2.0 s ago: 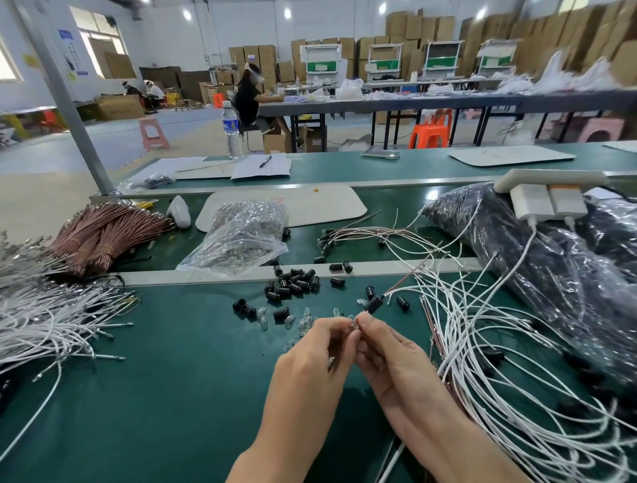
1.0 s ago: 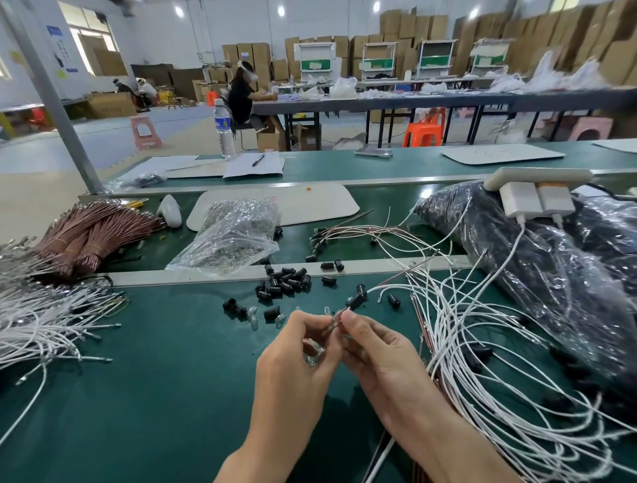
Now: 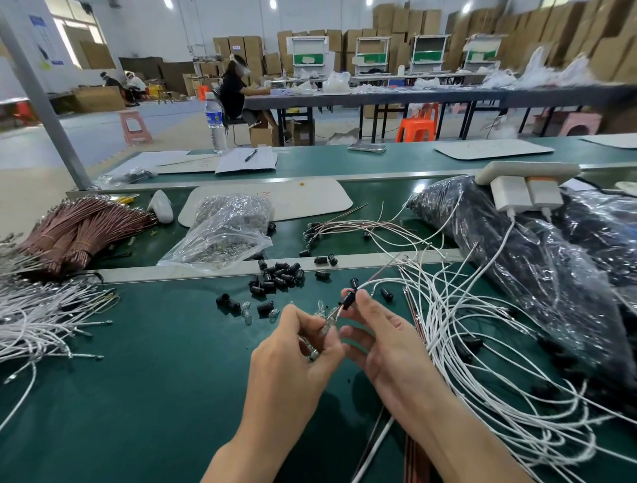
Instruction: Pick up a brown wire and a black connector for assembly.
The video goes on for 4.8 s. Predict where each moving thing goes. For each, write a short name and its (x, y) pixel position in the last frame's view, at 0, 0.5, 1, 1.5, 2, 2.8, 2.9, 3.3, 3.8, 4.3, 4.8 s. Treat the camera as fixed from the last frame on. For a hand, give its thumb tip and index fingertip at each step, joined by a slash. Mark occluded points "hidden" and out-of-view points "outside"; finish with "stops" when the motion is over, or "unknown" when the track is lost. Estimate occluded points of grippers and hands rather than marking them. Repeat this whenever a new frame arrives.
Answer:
black connector with brown and white wires: (348, 300) (351, 304) (338, 310) (336, 313) (338, 312) (329, 330) (330, 335) (334, 327) (342, 328) (307, 308) (208, 293)
left hand: (341, 337)/(326, 334) (344, 343)/(329, 337) (339, 331)/(328, 333) (334, 329)/(327, 328) (332, 328)/(328, 324) (345, 334)/(337, 327) (347, 338)/(334, 336) (341, 335)/(344, 323) (336, 337)/(343, 319) (289, 305)/(309, 301) (181, 296)/(207, 285)
right hand: (355, 294)/(335, 298) (355, 296)/(335, 295) (344, 306)/(320, 301) (344, 305)/(323, 302) (349, 301)/(329, 302) (342, 309)/(327, 319) (339, 314)/(327, 324) (348, 307)/(342, 312) (351, 318)/(347, 312) (362, 300)/(355, 295) (388, 280)/(377, 274)

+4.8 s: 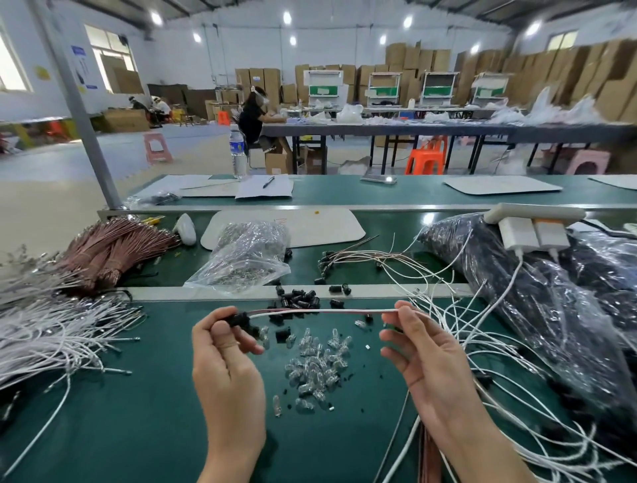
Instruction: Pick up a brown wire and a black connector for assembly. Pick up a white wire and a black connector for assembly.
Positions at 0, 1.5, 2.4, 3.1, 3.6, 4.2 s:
brown wire: hidden hidden (221, 322) (224, 313) (269, 321) (277, 322)
black connector: hidden hidden hidden (305, 306) (358, 328) (356, 332)
left hand: (215, 321)/(239, 312) (387, 392)/(388, 397) (202, 322)/(211, 322) (209, 311)/(216, 312) (249, 314)/(260, 318) (257, 313)/(268, 321)
right hand: (402, 315)/(391, 309) (455, 282)/(440, 275) (352, 331)/(342, 310) (305, 311)/(301, 301) (358, 338)/(357, 322) (358, 342)/(355, 323)

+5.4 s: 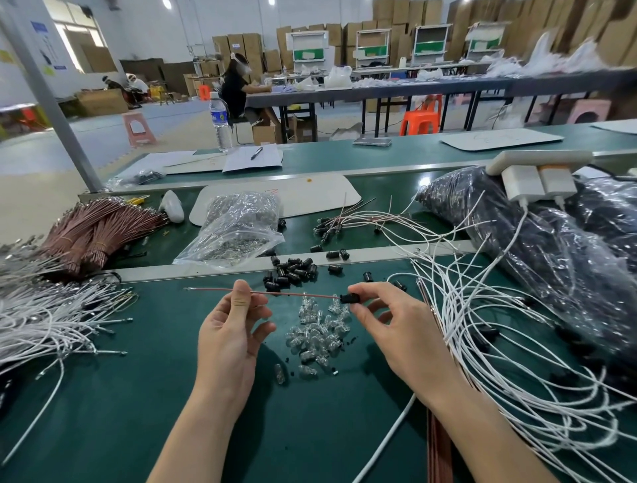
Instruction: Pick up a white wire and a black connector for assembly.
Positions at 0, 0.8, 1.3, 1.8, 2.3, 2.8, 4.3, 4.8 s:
brown wire: (267, 293) (311, 299) (413, 237) (526, 254) (502, 250) hidden (340, 286) (374, 302)
black connector: (349, 298) (347, 303) (433, 245) (548, 269) (522, 266) (380, 285) (360, 296) (359, 301)
white wire: hidden hidden hidden (467, 273) (383, 240) (192, 323) (246, 324) (237, 308)
left hand: (243, 281)/(255, 294) (287, 293)/(295, 295) (391, 296)/(396, 313) (454, 279)/(447, 297) (305, 194)/(312, 208) (270, 321)/(262, 304) (339, 324)/(337, 328) (319, 311)/(319, 309)
right hand: (353, 308)/(348, 290) (348, 313)/(345, 293) (436, 258)/(436, 235) (548, 282)/(546, 261) (518, 281)/(519, 261) (381, 296)/(380, 275) (355, 306)/(361, 289) (360, 314)/(356, 294)

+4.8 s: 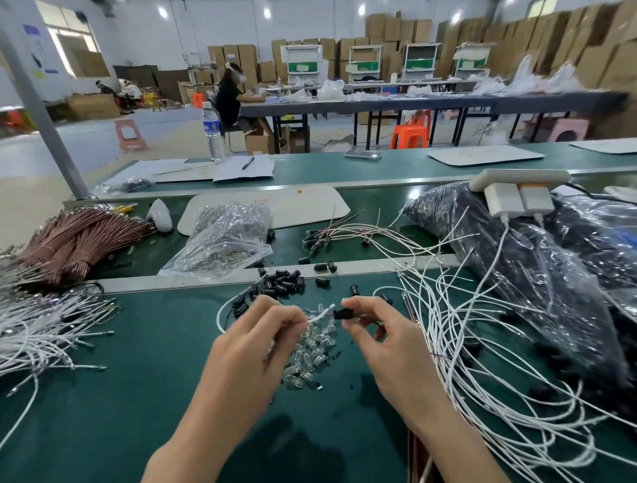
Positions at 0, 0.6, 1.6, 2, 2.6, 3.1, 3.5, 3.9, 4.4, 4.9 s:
brown wire: (358, 316) (377, 335) (391, 341) (398, 341) (411, 346) (334, 302) (323, 296) (307, 291) (306, 278) (384, 298)
black connector: (343, 314) (327, 329) (322, 341) (315, 352) (312, 339) (268, 306) (255, 300) (244, 295) (242, 297) (333, 320)
white wire: (220, 322) (197, 323) (217, 331) (219, 335) (224, 330) (335, 295) (354, 288) (378, 290) (342, 282) (402, 312)
left hand: (302, 325)/(303, 322) (272, 325)/(284, 330) (298, 339)/(308, 321) (301, 341)/(312, 334) (308, 346)/(318, 335) (262, 315)/(271, 302) (249, 306)/(254, 289) (234, 296)/(237, 285) (240, 300)/(243, 288) (326, 331)/(327, 320)
right hand: (344, 327)/(341, 307) (328, 341)/(322, 320) (322, 353)/(317, 336) (315, 362)/(307, 345) (325, 340)/(323, 341) (411, 286)/(402, 294) (473, 281)/(461, 287) (512, 294)/(508, 294) (382, 286)/(377, 268) (338, 308)/(329, 310)

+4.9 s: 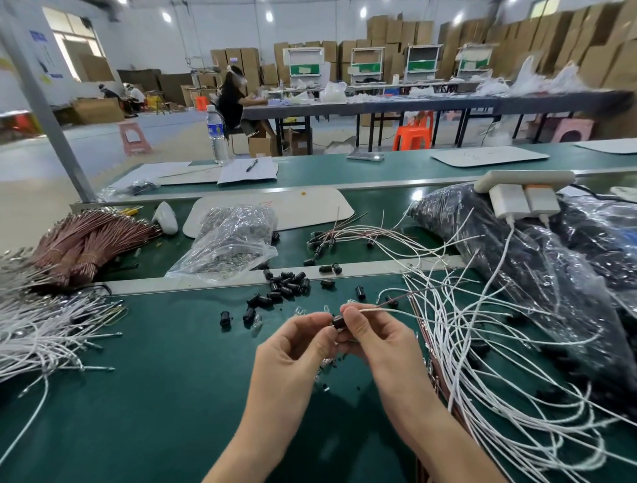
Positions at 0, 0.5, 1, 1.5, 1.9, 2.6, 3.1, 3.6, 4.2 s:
brown wire: (390, 301) (404, 310) (404, 308) (394, 303) (397, 303) (397, 307) (394, 305) (396, 301) (410, 311)
black connector: (339, 323) (349, 321) (351, 319) (346, 321) (342, 324) (347, 321) (345, 319) (347, 320) (368, 316)
left hand: (333, 334)/(333, 323) (324, 333)/(331, 320) (318, 325)/(327, 331) (321, 325)/(329, 337) (319, 327)/(323, 350) (324, 331)/(329, 348) (318, 328)/(324, 344) (322, 330)/(325, 349) (280, 329)/(283, 332)
right hand: (345, 310)/(335, 313) (335, 322)/(337, 305) (339, 324)/(339, 304) (330, 329)/(333, 308) (326, 331)/(327, 313) (331, 328)/(335, 311) (329, 329)/(331, 303) (332, 335)/(332, 303) (347, 325)/(350, 298)

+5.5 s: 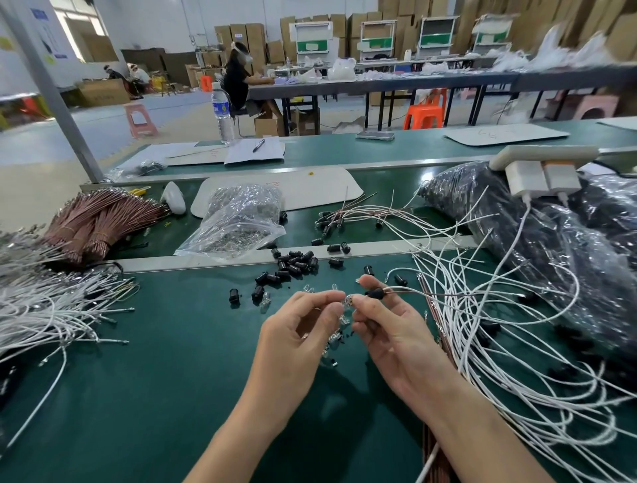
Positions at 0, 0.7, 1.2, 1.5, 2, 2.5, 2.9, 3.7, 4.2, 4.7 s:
brown wire: (424, 294) (426, 296) (425, 295) (426, 300) (426, 299) (428, 301) (430, 301) (426, 304) stops
black connector: (375, 295) (375, 295) (372, 299) (371, 301) (374, 300) (374, 300) (375, 301) (375, 303) (373, 309) (371, 308)
white wire: (416, 291) (419, 293) (415, 293) (418, 297) (418, 298) (420, 301) (422, 301) (416, 301) (415, 303) (414, 307)
left hand: (339, 308)/(347, 298) (340, 309)/(345, 296) (338, 312)/(343, 297) (340, 314)/(344, 299) (341, 311)/(350, 290) (342, 312)/(343, 299) (342, 313)/(344, 299) (340, 317)/(342, 304) (342, 319)/(344, 308) (346, 321)/(347, 304)
right hand: (354, 302)/(352, 281) (353, 306)/(351, 285) (349, 306)/(349, 289) (350, 309)/(349, 294) (353, 307)/(349, 288) (354, 306)/(351, 288) (354, 307)/(352, 288) (354, 308)/(356, 297) (351, 314)/(354, 307) (352, 312)/(354, 302)

